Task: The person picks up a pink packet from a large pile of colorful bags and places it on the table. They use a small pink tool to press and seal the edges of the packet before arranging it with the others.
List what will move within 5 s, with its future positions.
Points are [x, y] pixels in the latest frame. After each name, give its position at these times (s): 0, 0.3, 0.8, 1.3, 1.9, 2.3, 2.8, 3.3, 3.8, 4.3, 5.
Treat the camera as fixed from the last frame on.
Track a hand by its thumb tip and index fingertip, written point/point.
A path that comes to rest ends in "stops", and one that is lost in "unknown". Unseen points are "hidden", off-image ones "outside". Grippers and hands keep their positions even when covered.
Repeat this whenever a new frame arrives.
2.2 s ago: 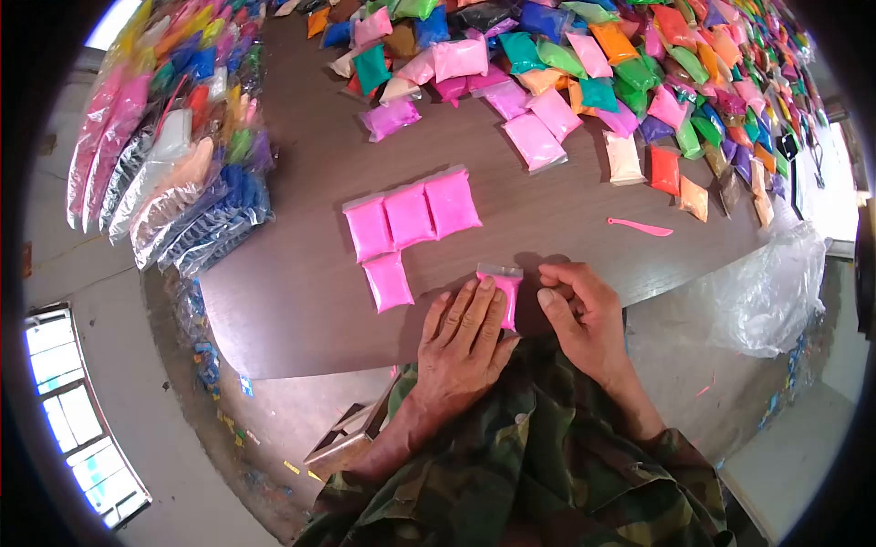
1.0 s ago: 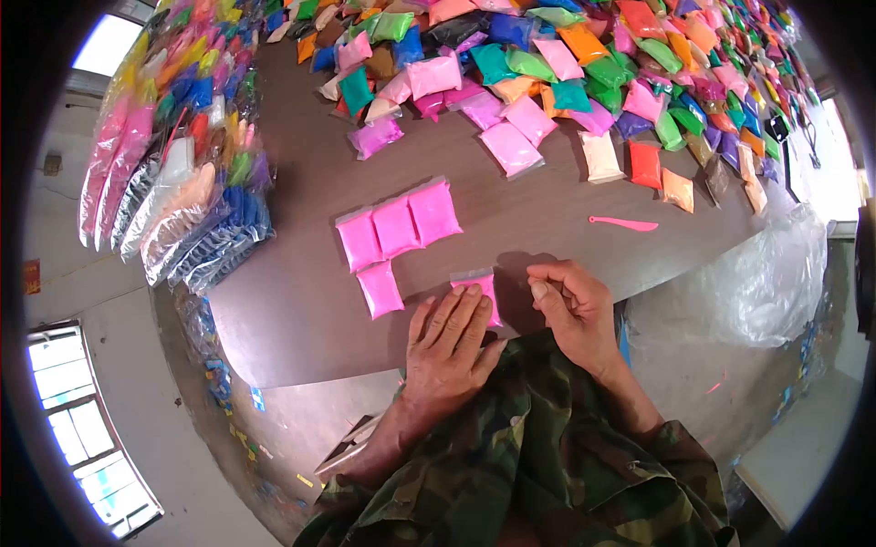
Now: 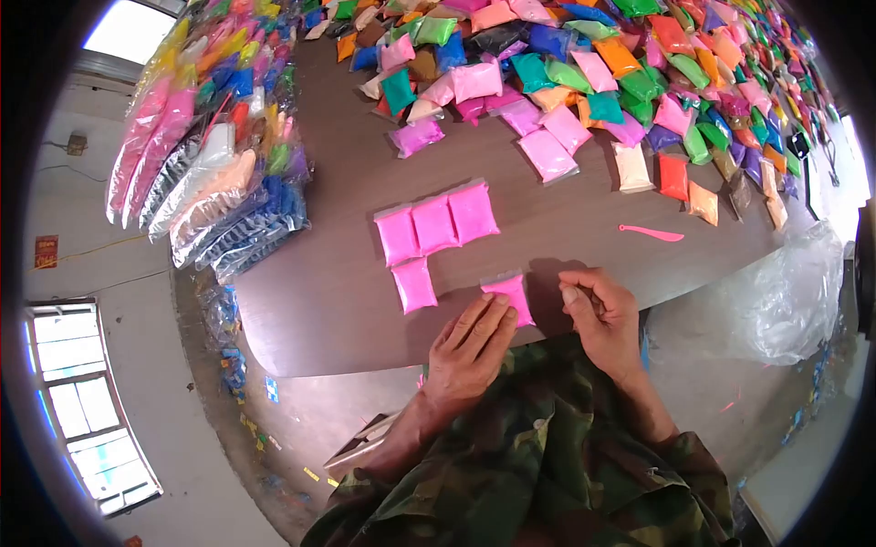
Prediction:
pink clay packet: [509, 301] [456, 299] [412, 286] stops
pink clay packet: hidden hidden hidden hidden hidden hidden hidden hidden hidden [701, 83] [718, 139]
red clay packet: [669, 34] [669, 34] [669, 34] [669, 34] [669, 34] [669, 34] [669, 34] [669, 34] [669, 34] [680, 55] [680, 101]
left hand: [503, 336]/[507, 315] [452, 332]/[455, 313] [410, 317]/[410, 300] [410, 315]/[410, 295] [426, 323]/[410, 293] [440, 323]/[413, 289] [443, 322]/[413, 287] [430, 328]/[396, 291] [367, 323]/[350, 294] stops
right hand: [567, 291]/[563, 279] [566, 291]/[562, 279] [564, 289]/[560, 277] [562, 288]/[559, 276] [565, 293]/[562, 280] [566, 294]/[564, 279] [580, 291]/[574, 278] [720, 173]/[719, 163] [708, 87]/[698, 56] [713, 92]/[714, 78] [735, 152]/[727, 144]

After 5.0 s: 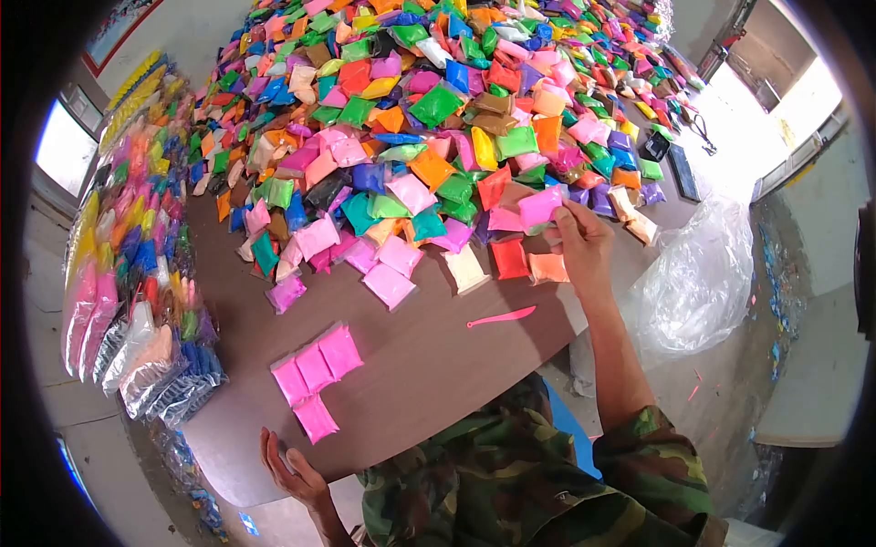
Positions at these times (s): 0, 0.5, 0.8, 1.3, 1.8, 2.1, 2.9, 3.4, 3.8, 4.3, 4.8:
pink clay packet: [542, 205] [447, 348] [428, 395] [424, 392] [422, 394] [427, 396] [422, 401] [419, 410] [416, 413] [409, 400] [412, 396]
left hand: [288, 451]/[271, 435] [387, 443]/[354, 425] [413, 415]/[406, 398] [416, 413]/[414, 416] [416, 410]/[413, 410] [419, 410]/[419, 406] [414, 408]/[414, 405] [408, 406]/[409, 405] [411, 403]/[411, 402] [403, 400]/[402, 396] [412, 401]/[411, 397]
right hand: [561, 210]/[555, 203] [465, 348]/[465, 352] [442, 397]/[443, 390] [430, 395]/[425, 385] [427, 404]/[415, 391] [429, 401]/[417, 390] [422, 400]/[412, 392] [418, 404]/[412, 395] [423, 400]/[420, 395] stops

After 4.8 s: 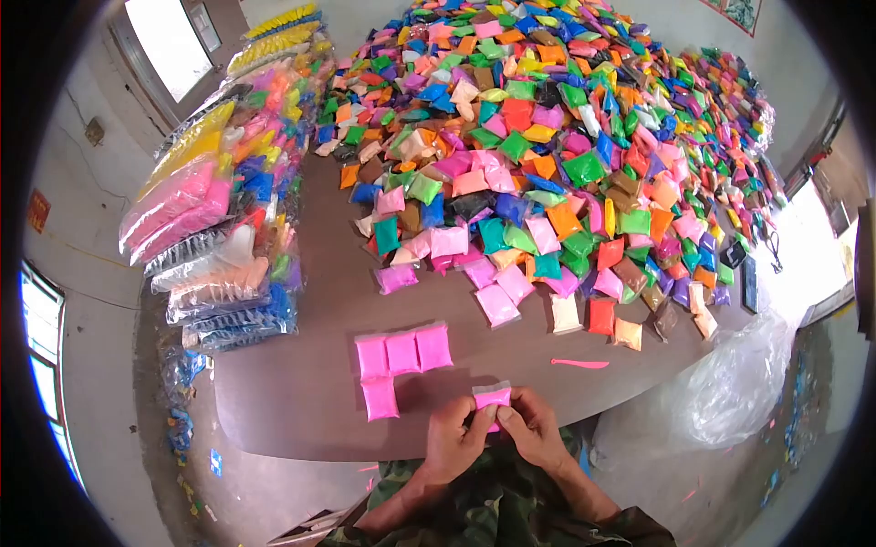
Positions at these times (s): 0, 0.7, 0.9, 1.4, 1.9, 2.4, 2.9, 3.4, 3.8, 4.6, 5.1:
left hand: [491, 409]/[488, 406] [486, 425]/[481, 430] [491, 424]/[484, 432] [491, 428]/[484, 428] [486, 423]/[484, 416] [489, 410]/[488, 407] [487, 403]/[485, 404] [489, 399]/[487, 399] [493, 405]/[489, 402] [494, 409]/[491, 408] [494, 412]/[490, 406]

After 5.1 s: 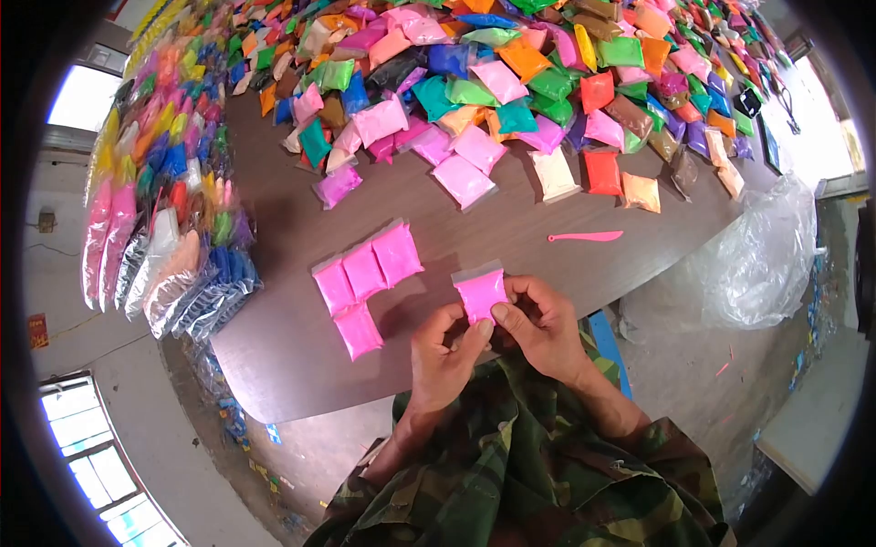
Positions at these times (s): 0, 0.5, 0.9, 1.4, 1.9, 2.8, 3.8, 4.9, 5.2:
pink clay packet: [482, 294] [478, 302] [483, 309] [478, 316] [490, 319] [491, 324] [475, 302] [481, 306] [483, 312]
right hand: [496, 309]/[494, 292] [495, 317]/[489, 297] [489, 316]/[487, 313] [486, 321]/[484, 316] [494, 313]/[492, 310] [504, 309]/[500, 302] [489, 318]/[484, 299] stops

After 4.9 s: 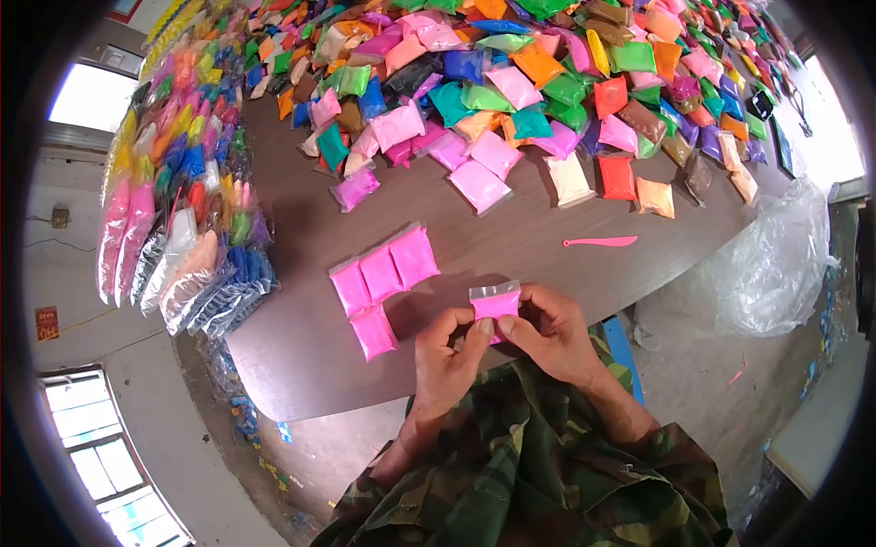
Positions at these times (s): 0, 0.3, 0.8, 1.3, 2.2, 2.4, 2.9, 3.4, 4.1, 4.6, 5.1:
pink clay packet: [495, 309] [497, 315] [495, 319] [489, 311] [502, 301] [496, 301] [507, 301] [506, 310] [502, 319] [503, 321] [521, 300]
left hand: [487, 323]/[484, 320] [490, 323]/[490, 320] [488, 322]/[488, 318] [489, 318]/[488, 312] [499, 327]/[497, 318] [497, 324]/[495, 316] [506, 328]/[500, 326] [502, 327]/[499, 329] [494, 321]/[496, 318] [483, 316]/[481, 313] [513, 326]/[509, 297]
right hand: [503, 319]/[497, 304] [503, 321]/[498, 308] [503, 317]/[501, 315] [504, 318]/[503, 312] [510, 310]/[510, 302] [507, 313]/[506, 301] [512, 311]/[510, 294] [511, 313]/[504, 306] [509, 318]/[504, 312] [506, 324]/[501, 313] [537, 317]/[547, 298]

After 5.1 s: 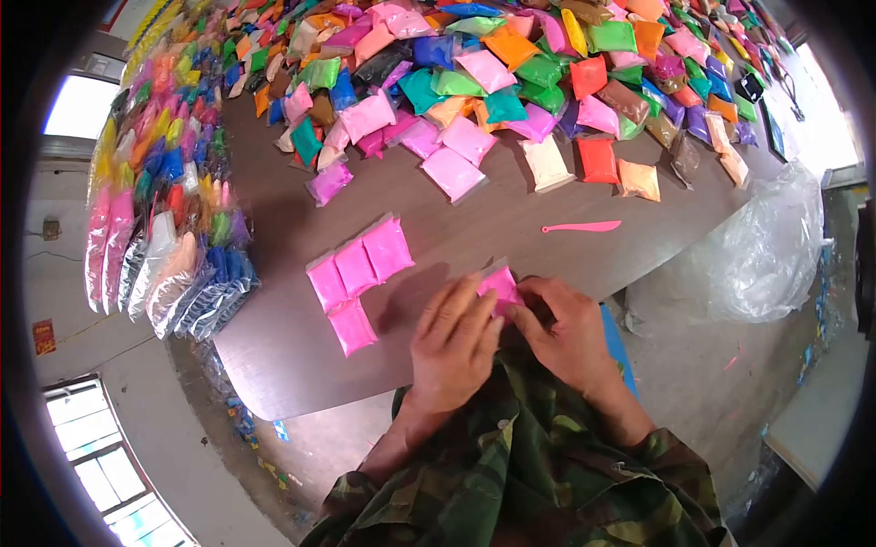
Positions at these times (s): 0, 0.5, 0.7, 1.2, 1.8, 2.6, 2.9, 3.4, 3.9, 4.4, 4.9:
pink clay packet: [497, 290] [500, 291] [495, 293] [497, 295] [509, 309] [506, 309] stops
small pink plastic knife tool: [582, 227] [582, 227] [582, 227] [582, 227] [582, 227] [583, 254] [607, 256] [637, 268] [535, 335] [495, 309] [465, 294]
left hand: [490, 318]/[484, 288] [511, 340]/[504, 299] [521, 360]/[510, 316] [520, 361]/[509, 315] [518, 352]/[505, 306] [496, 327]/[489, 300] [484, 328]/[474, 302] [491, 329]/[481, 301] [499, 348]/[501, 330] [467, 329]/[468, 320] [462, 298]/[458, 293]
right hand: [515, 308]/[525, 288] [525, 307]/[529, 296] [527, 309]/[530, 301] [527, 306]/[528, 300] [566, 262]/[570, 250] [587, 258]/[598, 253] [615, 261]/[638, 258] [643, 274]/[648, 278] [514, 345]/[521, 332] [512, 342]/[517, 323] [506, 346]/[509, 321]

